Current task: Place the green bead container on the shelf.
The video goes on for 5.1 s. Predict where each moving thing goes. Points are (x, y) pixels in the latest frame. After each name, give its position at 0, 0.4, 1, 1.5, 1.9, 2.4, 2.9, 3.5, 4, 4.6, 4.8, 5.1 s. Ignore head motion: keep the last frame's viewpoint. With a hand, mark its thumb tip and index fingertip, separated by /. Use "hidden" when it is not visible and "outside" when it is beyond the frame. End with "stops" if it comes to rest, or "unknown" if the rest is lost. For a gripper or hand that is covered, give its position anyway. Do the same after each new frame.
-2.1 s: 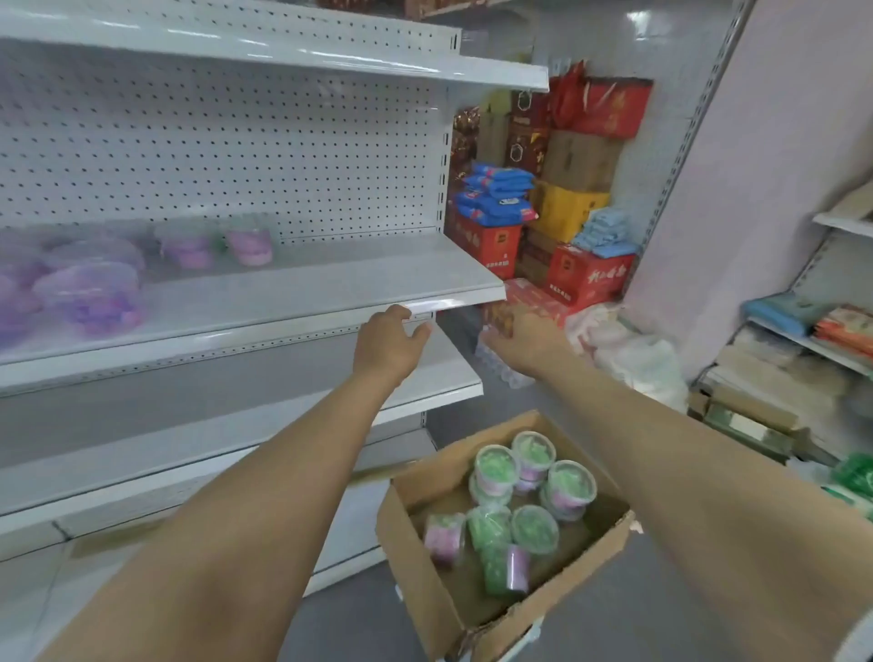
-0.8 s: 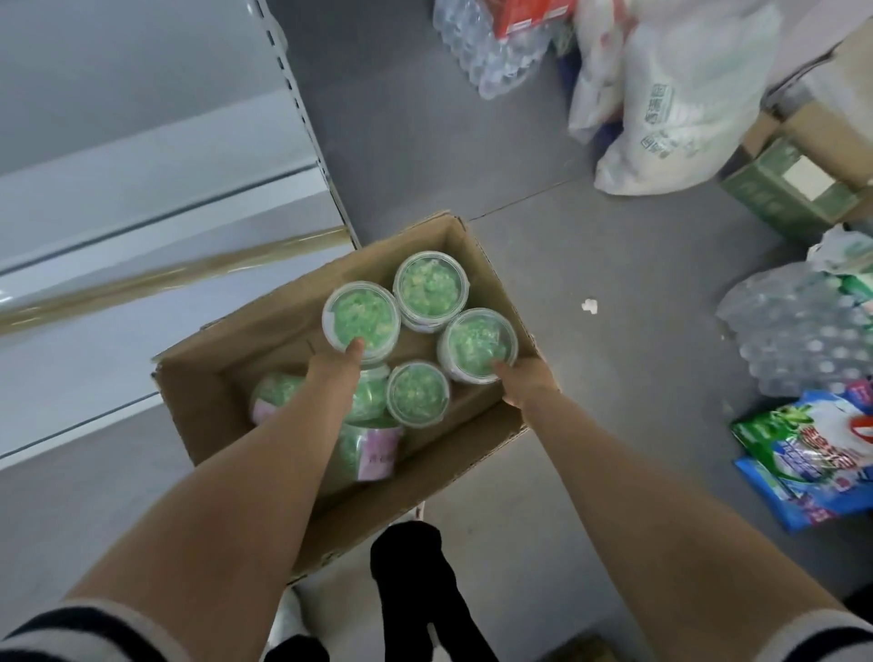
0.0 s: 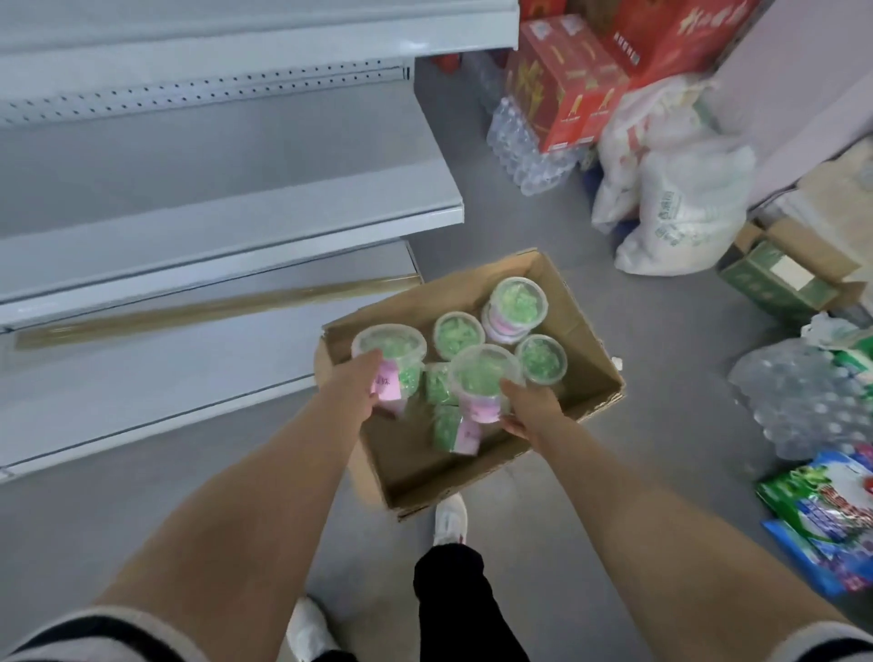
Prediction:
green bead container: (390, 360) (221, 304) outside outside outside outside outside outside stops
green bead container: (484, 381) (362, 303) outside outside outside outside outside outside stops
left hand: (386, 349)/(376, 363) (165, 306)/(173, 326) outside outside outside outside outside outside outside (493, 238)/(461, 225) (500, 278)/(469, 271) (478, 322)/(453, 327)
right hand: (495, 380)/(506, 393) (356, 308)/(387, 324) outside outside outside outside outside outside (191, 92)/(335, 64) (570, 274)/(605, 247) (571, 298)/(594, 284) (552, 322)/(563, 315)

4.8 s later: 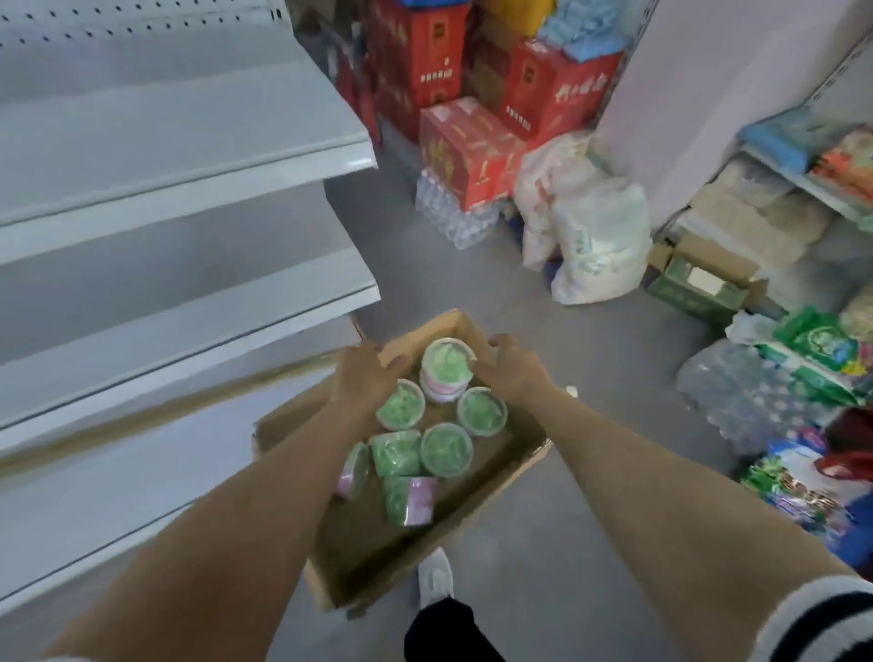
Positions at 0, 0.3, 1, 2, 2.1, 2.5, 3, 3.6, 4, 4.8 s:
green bead container: (400, 405) (401, 401) (398, 412) (196, 446) (114, 457) outside outside outside outside outside
green bead container: (447, 364) (447, 364) (449, 364) (323, 416) (256, 427) outside outside outside outside outside
left hand: (404, 356)/(380, 351) (406, 391)/(385, 399) (393, 404)/(380, 428) (163, 462)/(167, 480) (52, 482)/(73, 492) outside outside outside outside outside
right hand: (473, 362)/(496, 343) (474, 379)/(487, 369) (455, 375)/(464, 391) (328, 420)/(349, 445) (262, 434)/(283, 464) outside outside outside outside outside

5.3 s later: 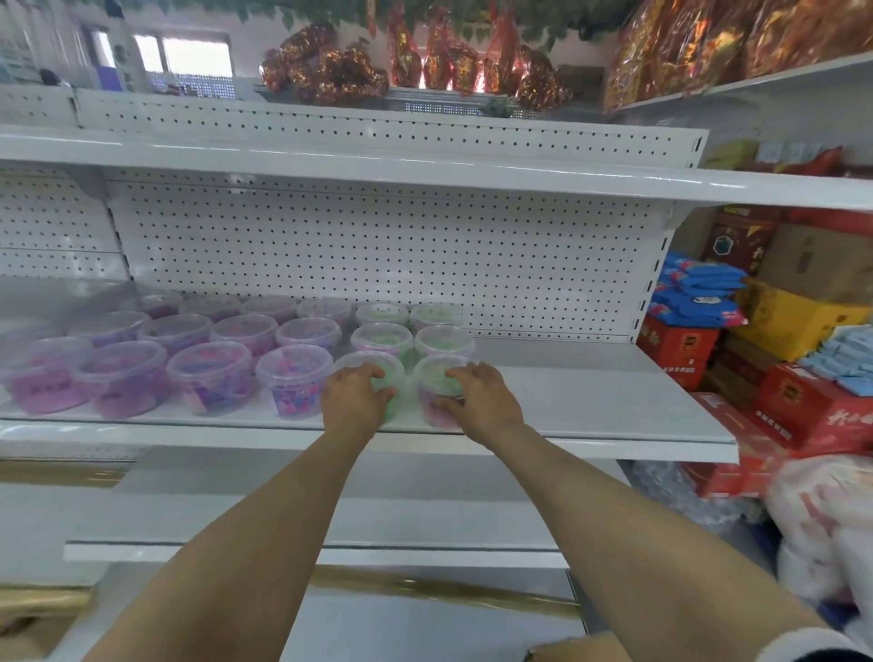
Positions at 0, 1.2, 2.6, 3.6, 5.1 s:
green bead container: outside outside outside outside (587, 382)
green bead container: outside outside outside outside (671, 414)
left hand: (393, 388)/(381, 375) (659, 513)/(617, 487) outside outside (579, 368)/(557, 385)
right hand: (441, 397)/(450, 369) (749, 551)/(766, 514) outside outside (712, 399)/(690, 420)

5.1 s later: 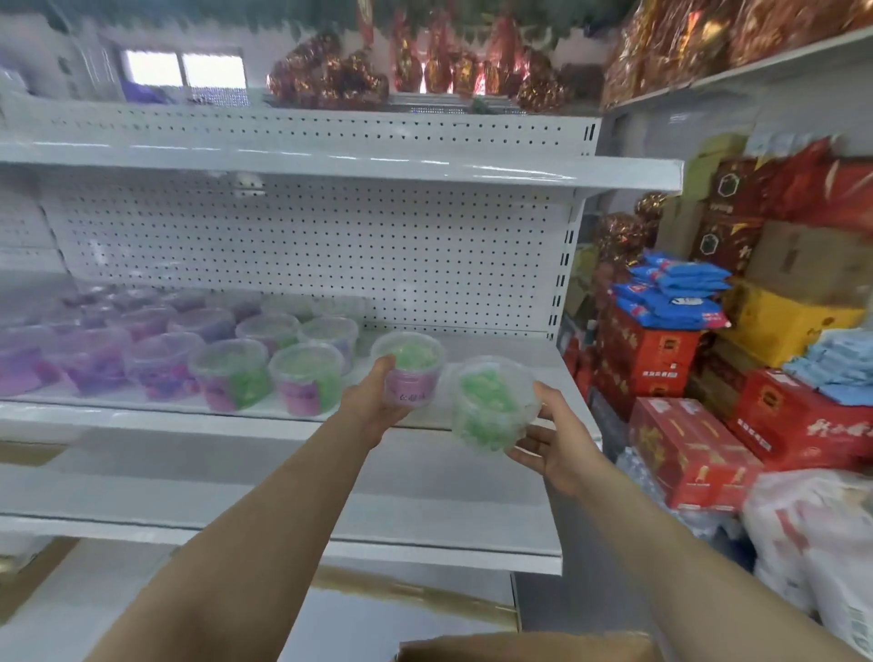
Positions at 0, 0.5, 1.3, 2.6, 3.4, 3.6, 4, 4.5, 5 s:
green bead container: (408, 369) (402, 376) (403, 373) (403, 368) (399, 338) (398, 330) (400, 323) (393, 321) (393, 321)
green bead container: (491, 403) (476, 384) (471, 383) (475, 372) (447, 340) (443, 330) stops
left hand: (399, 354)/(392, 373) (383, 362)/(366, 365) (410, 385)/(404, 369) (408, 375)/(402, 362) (394, 336)/(395, 324) (395, 328)/(391, 313) (397, 319)/(391, 308) (417, 315)/(406, 297) (512, 368)/(477, 355)
right hand: (530, 388)/(518, 410) (512, 369)/(502, 393) (500, 360)/(499, 387) (465, 376)/(476, 366) (443, 346)/(453, 336) (440, 333)/(445, 325) (442, 323)/(446, 316) (460, 316)/(469, 298) (561, 374)/(575, 349)

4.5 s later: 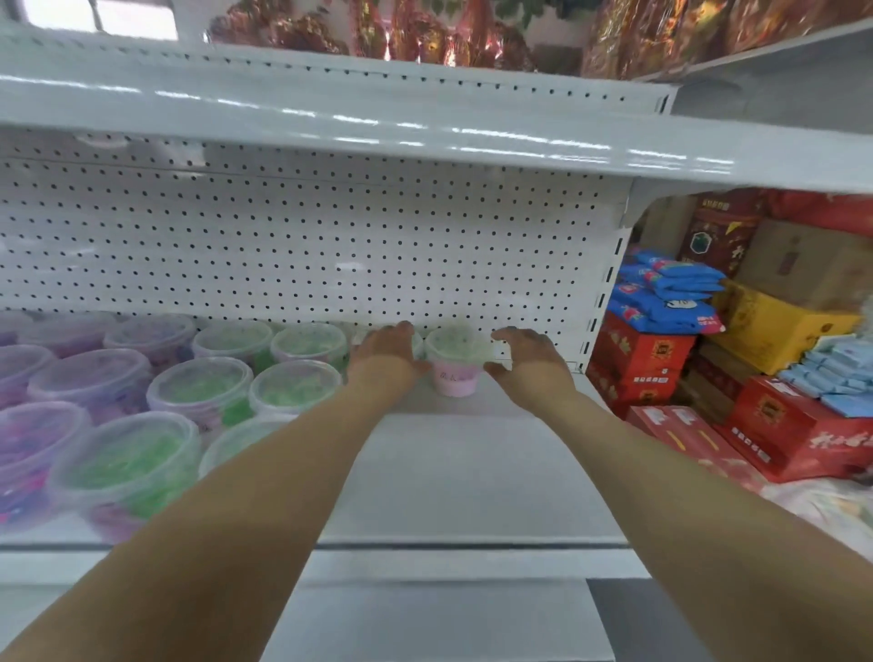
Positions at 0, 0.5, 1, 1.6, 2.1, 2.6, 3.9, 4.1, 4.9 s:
green bead container: hidden hidden outside outside outside outside (462, 636) (453, 555) (440, 500)
green bead container: hidden hidden outside outside outside outside (613, 560) (592, 515) (552, 487)
left hand: (428, 361)/(409, 331) (636, 500)/(558, 460) outside outside outside outside (407, 591)/(405, 596) (413, 524)/(406, 524) (453, 480)/(420, 451)
right hand: (489, 361)/(496, 333) (705, 498)/(702, 440) outside outside outside outside (661, 558)/(637, 552) (635, 509)/(619, 504) (578, 470)/(581, 485)

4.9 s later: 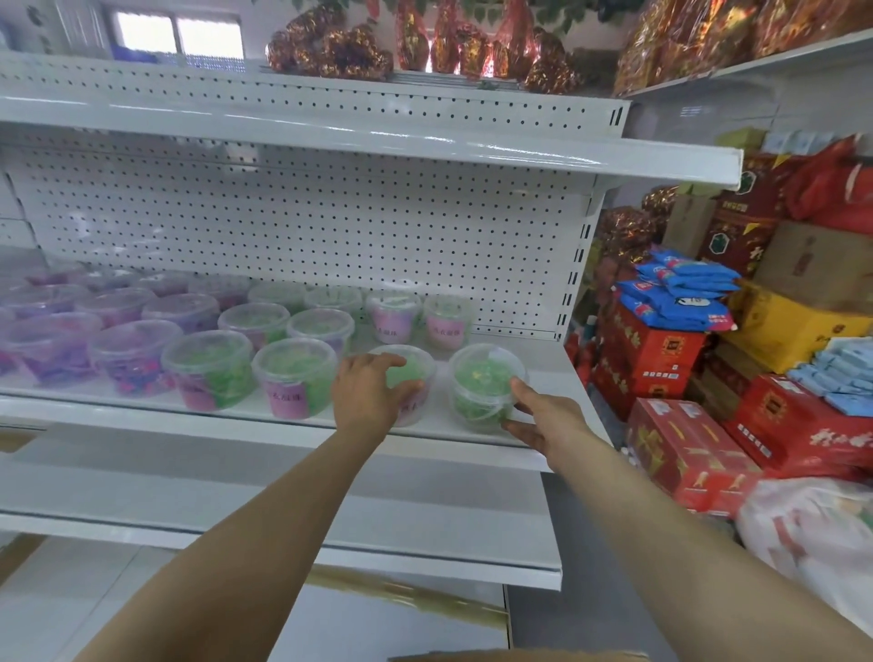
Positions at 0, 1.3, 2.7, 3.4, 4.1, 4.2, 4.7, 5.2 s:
green bead container: (404, 382) (398, 365) (397, 346) (386, 343) (386, 343) (386, 343) hidden hidden
green bead container: (486, 386) (472, 385) (450, 353) (444, 348) (444, 348) (444, 348) hidden hidden
left hand: (420, 382)/(400, 364) (404, 372)/(403, 356) (390, 345)/(396, 332) (560, 347)/(519, 328) (695, 567)/(653, 576) (670, 617)/(636, 628) outside outside
right hand: (509, 380)/(515, 396) (484, 379)/(498, 377) (427, 349)/(463, 327) (603, 352)/(632, 324) (779, 589)/(795, 576) (755, 650)/(766, 647) outside outside

